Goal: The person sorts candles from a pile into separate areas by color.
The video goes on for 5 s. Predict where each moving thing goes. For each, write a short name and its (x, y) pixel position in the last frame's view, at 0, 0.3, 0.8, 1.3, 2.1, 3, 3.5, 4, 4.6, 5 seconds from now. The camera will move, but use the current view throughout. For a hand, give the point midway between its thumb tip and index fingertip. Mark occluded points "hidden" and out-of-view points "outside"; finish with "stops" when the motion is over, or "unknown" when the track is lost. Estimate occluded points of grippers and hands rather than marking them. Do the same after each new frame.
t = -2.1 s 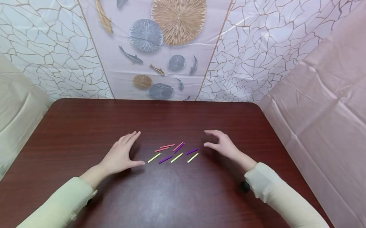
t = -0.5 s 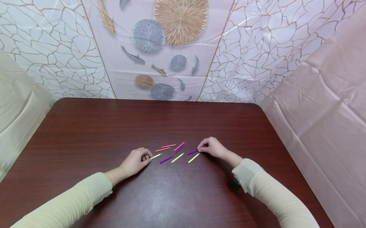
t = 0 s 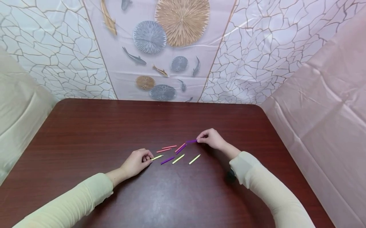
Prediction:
purple candle: (192, 141) (188, 133) (184, 128) stops
yellow candle: (156, 158) (156, 158) (156, 158) (156, 158) (156, 158) (156, 158) (157, 138) (156, 126) (156, 129) (154, 129)
left hand: (156, 160) (156, 160) (156, 160) (156, 160) (156, 160) (156, 159) (157, 139) (156, 127) (156, 129) (154, 126)
right hand: (200, 140) (196, 132) (193, 127) (193, 127) (201, 143) (201, 156) stops

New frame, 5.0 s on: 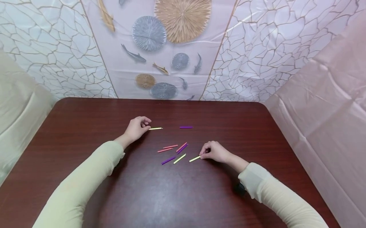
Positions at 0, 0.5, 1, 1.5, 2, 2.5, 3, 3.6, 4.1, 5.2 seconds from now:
yellow candle: (196, 158) (195, 159) (195, 158) (195, 158) (189, 148) (172, 136) (159, 131) (157, 134) stops
left hand: (154, 125) (162, 145) (168, 162) (168, 162) (167, 162) (165, 164) (164, 164) (161, 165) stops
right hand: (204, 156) (203, 156) (203, 156) (203, 156) (198, 146) (182, 135) (169, 130) (167, 133) (173, 133) (187, 156)

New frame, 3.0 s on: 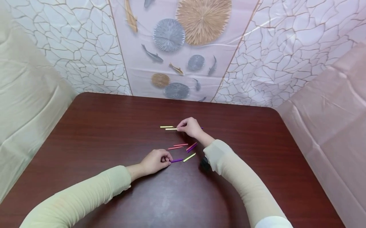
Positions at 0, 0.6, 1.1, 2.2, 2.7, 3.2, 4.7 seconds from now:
purple candle: (176, 161) (173, 161) (173, 161) (174, 161) (174, 161) (175, 159) (198, 132)
yellow candle: (189, 157) (189, 157) (189, 157) (189, 158) (193, 159) (199, 161) (208, 166)
left hand: (175, 162) (172, 162) (172, 162) (172, 162) (173, 162) (174, 158) (197, 132)
right hand: (181, 129) (179, 132) (185, 132) (198, 155) (202, 157) (208, 159) (218, 165)

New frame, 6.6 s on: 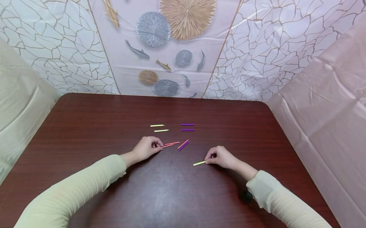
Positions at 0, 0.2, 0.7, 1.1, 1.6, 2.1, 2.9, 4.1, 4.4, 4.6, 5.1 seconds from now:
yellow candle: (200, 163) (200, 163) (199, 160) (191, 148) (178, 137) (166, 133) (161, 135) stops
red candle: (167, 146) (167, 147) (166, 147) (161, 149) (158, 150) (157, 150) (156, 150) (157, 150) (156, 149) (156, 149) (153, 147)
left hand: (166, 148) (166, 148) (166, 148) (160, 149) (157, 150) (156, 150) (156, 150) (156, 150) (156, 150) (156, 150) (154, 147)

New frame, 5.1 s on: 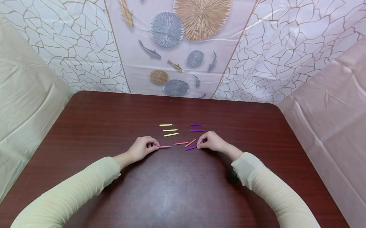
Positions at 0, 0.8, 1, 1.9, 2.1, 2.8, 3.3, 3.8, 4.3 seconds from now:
red candle: (164, 147) (143, 130) (139, 132) stops
purple candle: (192, 148) (192, 148) (192, 148) (193, 146) (196, 141) (199, 133) stops
left hand: (163, 147) (142, 132) (138, 134) (138, 133) (143, 130) (153, 134) (154, 135) (165, 137) (178, 143)

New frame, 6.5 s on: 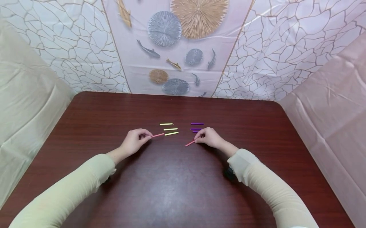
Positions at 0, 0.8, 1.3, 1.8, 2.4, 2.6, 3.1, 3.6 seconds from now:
red candle: (157, 136) (140, 138) stops
red candle: (191, 143) (191, 143) (191, 143) (191, 143) (177, 139) (167, 139) (144, 140) (142, 143)
left hand: (156, 137) (139, 139) (137, 140) (138, 139) (133, 133) (130, 133) (124, 135) (123, 136)
right hand: (198, 140) (199, 140) (199, 140) (199, 141) (186, 138) (176, 137) (154, 138) (150, 141)

